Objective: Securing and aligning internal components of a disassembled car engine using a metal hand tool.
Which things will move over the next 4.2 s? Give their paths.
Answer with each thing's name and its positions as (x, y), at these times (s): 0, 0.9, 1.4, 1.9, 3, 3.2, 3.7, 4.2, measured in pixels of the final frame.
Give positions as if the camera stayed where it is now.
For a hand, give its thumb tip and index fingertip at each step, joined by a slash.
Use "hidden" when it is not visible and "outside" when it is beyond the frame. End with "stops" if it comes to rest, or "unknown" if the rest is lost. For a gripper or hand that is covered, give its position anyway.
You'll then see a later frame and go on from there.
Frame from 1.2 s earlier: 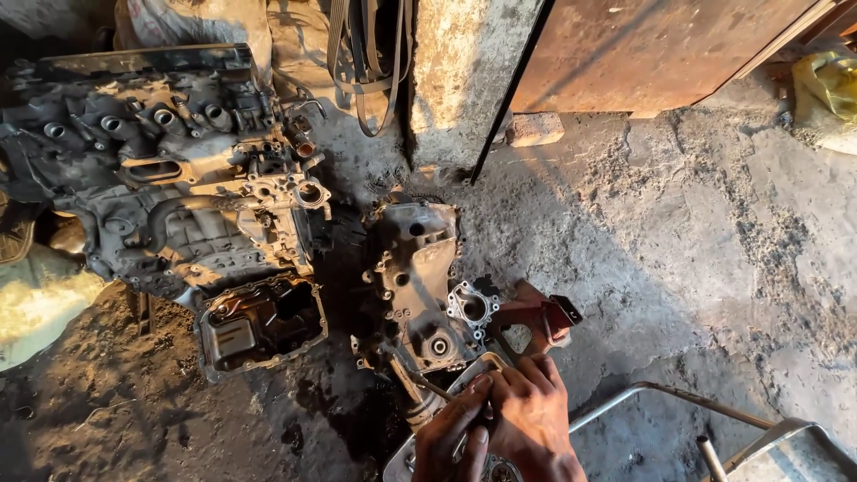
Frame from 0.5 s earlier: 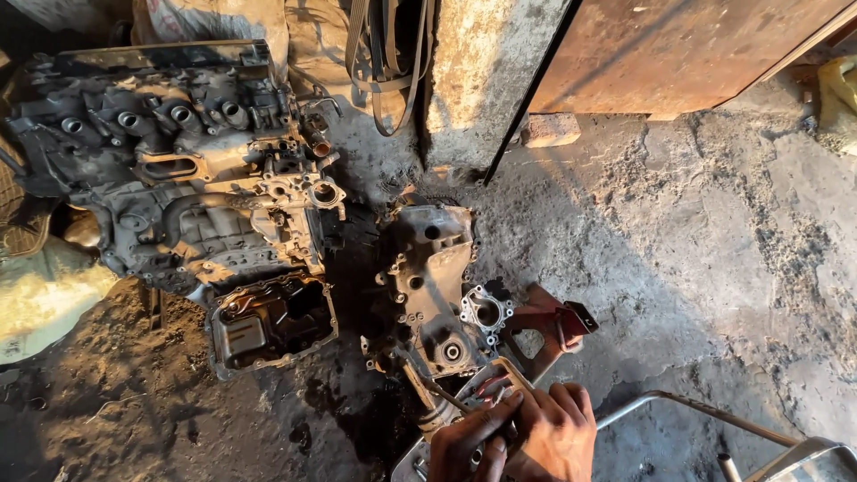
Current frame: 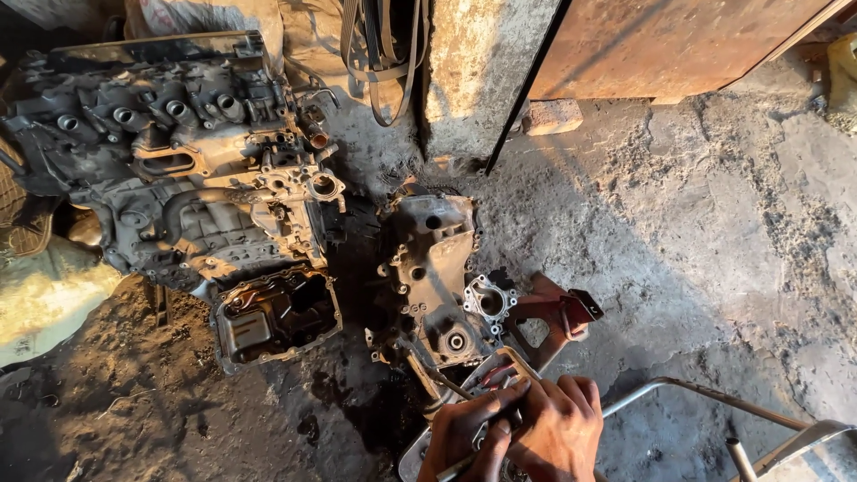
metal T-handle wrench: (490, 426) (484, 436) (479, 436) (503, 435) (599, 438) (599, 450) (541, 437) (507, 414)
left hand: (502, 423)/(516, 389) (507, 421)/(518, 391) (516, 425)/(530, 387) (534, 456)/(504, 384) (574, 462)/(568, 435) (566, 472)/(563, 454) (503, 462)/(505, 452) (479, 441)/(482, 428)
right hand: (510, 416)/(530, 414) (509, 413)/(524, 412) (507, 408)/(518, 410) (494, 401)/(535, 423) (613, 450)/(638, 465) (618, 448)/(643, 470) (565, 427)/(560, 424) (519, 408)/(514, 396)

